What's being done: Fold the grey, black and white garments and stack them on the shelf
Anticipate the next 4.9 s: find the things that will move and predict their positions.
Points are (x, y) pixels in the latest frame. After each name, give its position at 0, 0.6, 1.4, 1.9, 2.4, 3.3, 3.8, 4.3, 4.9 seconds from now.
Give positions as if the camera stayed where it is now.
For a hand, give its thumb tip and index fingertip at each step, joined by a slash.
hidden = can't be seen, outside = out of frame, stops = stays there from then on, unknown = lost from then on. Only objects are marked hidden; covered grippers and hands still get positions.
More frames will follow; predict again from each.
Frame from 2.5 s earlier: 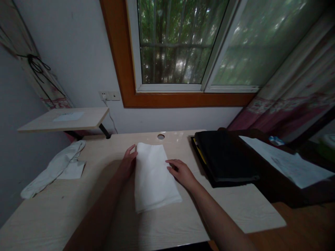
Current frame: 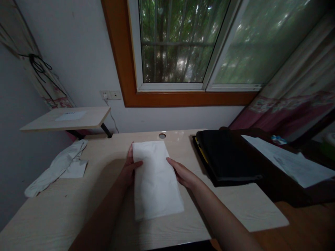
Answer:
folded white garment: (156, 178) (156, 178) (156, 178) (171, 171) (235, 148) (229, 151) stops
left hand: (143, 162)/(132, 145) (144, 161)/(134, 145) (143, 162)/(136, 145) (144, 161)/(139, 146) (143, 160)/(141, 146) (144, 159)/(144, 150) (144, 159)/(146, 152) (145, 160)/(147, 153) (145, 161)/(148, 155)
right hand: (167, 160)/(161, 162) (165, 167)/(174, 149) (165, 168)/(162, 161) (176, 160)/(175, 149) (238, 132)/(238, 119) unknown

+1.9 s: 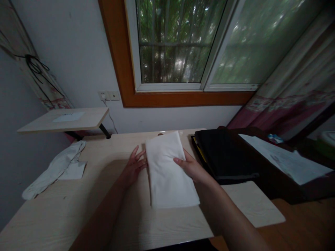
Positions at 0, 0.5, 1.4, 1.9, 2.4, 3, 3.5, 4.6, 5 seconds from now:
folded white garment: (170, 170) (231, 147) (227, 150) stops
left hand: (143, 161)/(138, 146) (142, 160)/(140, 147) (143, 159)/(143, 151) (143, 159)/(145, 153) (144, 160)/(146, 154) stops
right hand: (175, 159)/(173, 149) (235, 132)/(235, 119) unknown

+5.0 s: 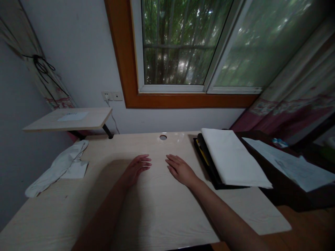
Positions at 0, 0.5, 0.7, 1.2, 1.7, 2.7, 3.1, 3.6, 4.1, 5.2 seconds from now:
crumpled white garment: (60, 166) (60, 166) (60, 166) (75, 160) (109, 150) (156, 165) (162, 159) (157, 168) (151, 165) (139, 159)
left hand: (145, 163)/(147, 157) (106, 155)/(107, 151) unknown
right hand: (170, 167)/(163, 160) (171, 167)/(165, 161) (171, 167)/(165, 161) (172, 167)/(166, 161) (171, 166)/(165, 161) (160, 180)/(157, 174) (178, 156)/(173, 155) (197, 152)/(184, 148) (187, 154)/(194, 145) (176, 162)/(171, 159)

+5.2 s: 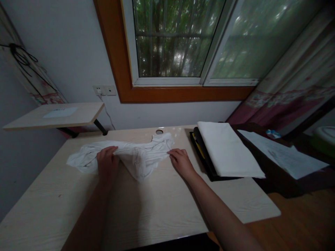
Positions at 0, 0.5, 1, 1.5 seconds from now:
left hand: (114, 155)/(118, 148) (153, 181)/(154, 171) (137, 160)/(137, 159) (122, 151)/(121, 152)
right hand: (172, 157)/(167, 154) (174, 154)/(173, 153) (182, 150)/(181, 151) (179, 150)/(175, 158)

